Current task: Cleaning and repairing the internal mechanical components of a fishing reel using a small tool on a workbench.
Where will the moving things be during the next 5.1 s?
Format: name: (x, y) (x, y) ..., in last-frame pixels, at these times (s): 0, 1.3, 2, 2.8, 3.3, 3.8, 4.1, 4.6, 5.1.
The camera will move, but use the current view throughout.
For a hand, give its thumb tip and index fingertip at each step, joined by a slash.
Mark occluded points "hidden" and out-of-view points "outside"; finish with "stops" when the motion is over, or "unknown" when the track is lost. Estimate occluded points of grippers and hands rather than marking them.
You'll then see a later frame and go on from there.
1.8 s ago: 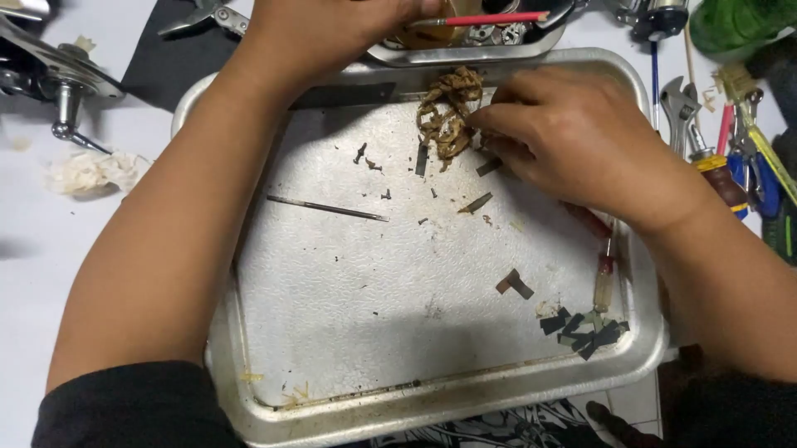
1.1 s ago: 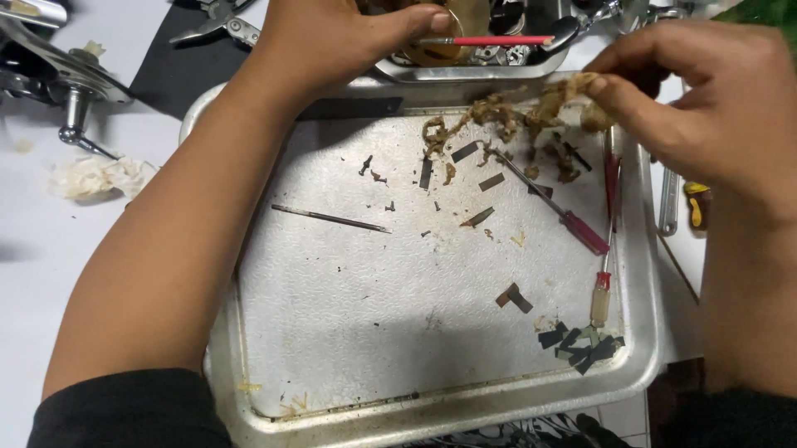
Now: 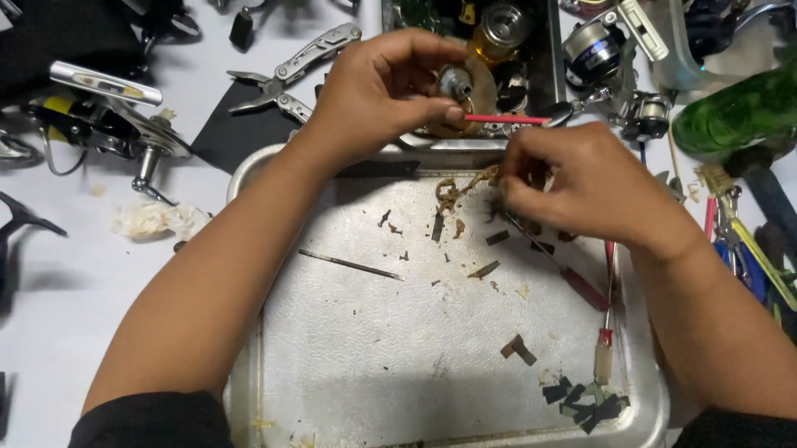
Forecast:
small metal reel gear: (456, 83) (483, 127) (486, 134) (451, 86) (451, 92) (440, 88) (436, 87) (437, 91) (440, 95)
long thin wooden skewer: (678, 324) (678, 324) (678, 324) (678, 324) (678, 324) (678, 324) (678, 324) (709, 303) (746, 279)
twisted brown-stained tissue: (486, 182) (508, 182) stops
left hand: (459, 116)/(465, 56) (484, 159)/(496, 110) (480, 121)/(488, 109) (444, 68)/(444, 86) (451, 68)/(443, 68) (445, 61)/(430, 55) (440, 60)/(438, 48) (440, 66)/(434, 51) (444, 70)/(442, 46)
right hand: (507, 182)/(504, 189) (499, 135)/(502, 123) (498, 123)/(495, 120) (578, 120)/(575, 148) (584, 283)/(583, 285) (755, 282)/outside (733, 283)/(726, 280) (660, 275)/(656, 276) (791, 258)/(783, 252)

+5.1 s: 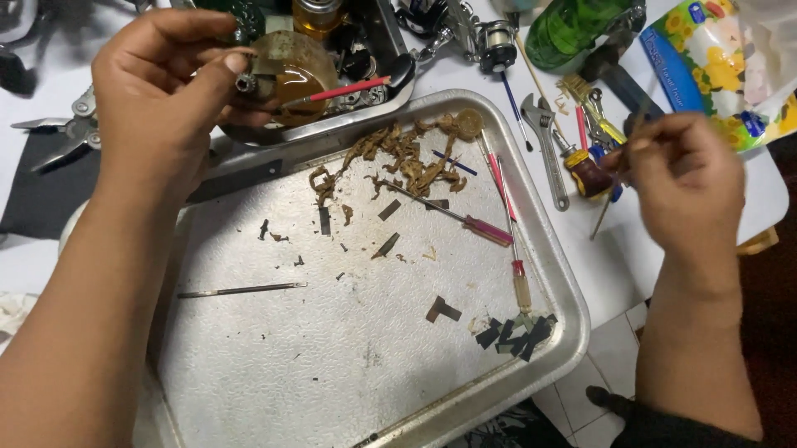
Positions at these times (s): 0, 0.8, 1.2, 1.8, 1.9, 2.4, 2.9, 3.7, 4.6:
small metal reel gear: (253, 85) (301, 103) (288, 89) (257, 79) (255, 76) (289, 100) (302, 96) (297, 86) hidden
long thin wooden skewer: (619, 174) outside outside outside outside (451, 37) (464, 53) (459, 38) (392, 70)
left hand: (241, 56)/(230, 30) (287, 99)/(290, 47) (272, 75)/(282, 39) (248, 60)/(249, 36) (244, 60)/(246, 34) (277, 82)/(285, 54) (291, 87)/(300, 61) (297, 101)/(302, 70) (282, 70)/(288, 70)
right hand: (645, 143)/(637, 140) outside outside outside outside/(518, 52) (296, 91)/(300, 90) (322, 79)/(323, 76) (331, 71)/(327, 66) (356, 56)/(336, 47)

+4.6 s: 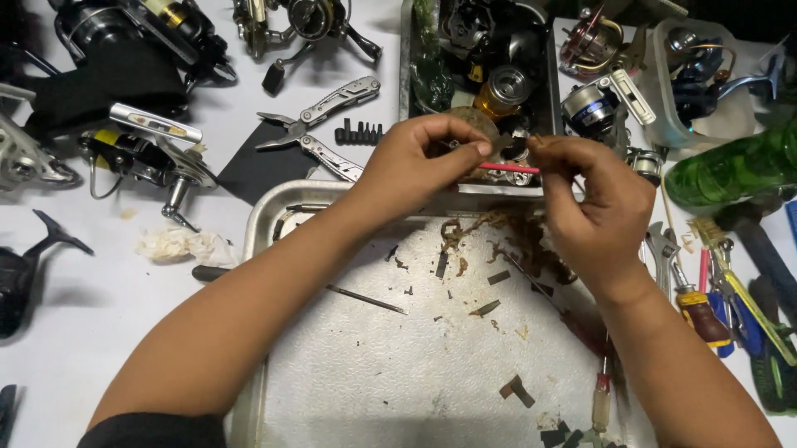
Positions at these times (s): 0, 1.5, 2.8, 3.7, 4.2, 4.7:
long thin wooden skewer: (575, 182) hidden hidden hidden hidden (659, 221)
left hand: (489, 153)/(491, 152) (503, 170)/(512, 145) (508, 180)/(517, 163) (502, 175)/(518, 114) (512, 194)/(523, 116) (507, 193)/(504, 154)
right hand: (549, 161)/(539, 151) (515, 177)/(522, 166) (515, 181)/(531, 152) (528, 168)/(527, 162) (526, 173)/(523, 165) (518, 174)/(517, 168)

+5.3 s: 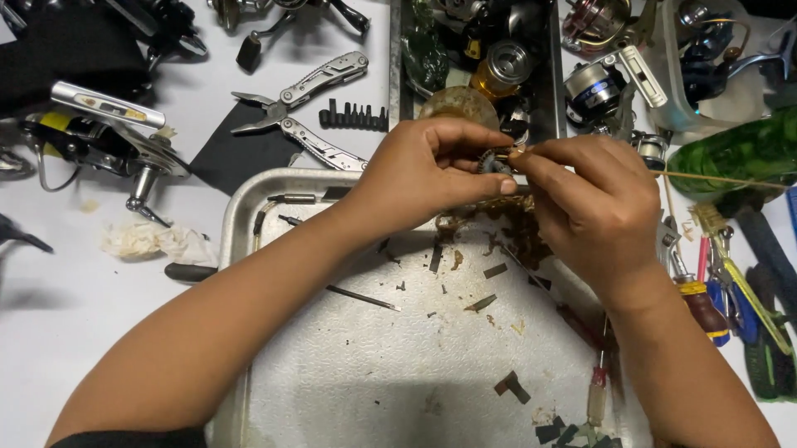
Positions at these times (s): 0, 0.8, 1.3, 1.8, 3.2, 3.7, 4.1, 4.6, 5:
long thin wooden skewer: (666, 173) (650, 171) (653, 169) (658, 173) (655, 190) (655, 188) (656, 185) (655, 187) (656, 202)
right hand: (532, 160)/(519, 157) (530, 160)/(515, 155) (535, 156)/(520, 154) (533, 157)/(520, 151) (521, 161)/(514, 153) (519, 164)/(520, 158) (516, 172)/(522, 158) (524, 169)/(519, 158) (527, 168)/(525, 164)

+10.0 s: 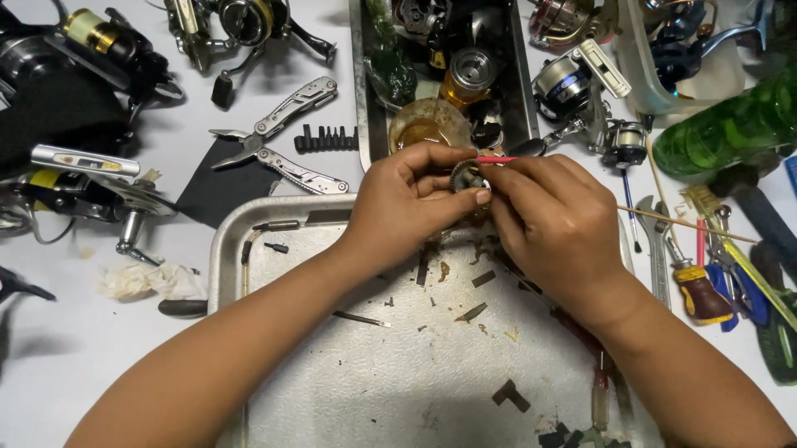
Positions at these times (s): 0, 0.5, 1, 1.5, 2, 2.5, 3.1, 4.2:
long thin wooden skewer: (626, 210) (624, 210) (630, 207) (630, 203) (630, 204) (631, 206) (631, 196) (642, 199)
left hand: (484, 200)/(477, 159) (483, 195)/(470, 152) (484, 200)/(470, 158) (480, 198)/(467, 156) (470, 180)/(477, 162) (467, 173)/(472, 158) (469, 179)/(475, 163) (473, 182)/(477, 180)

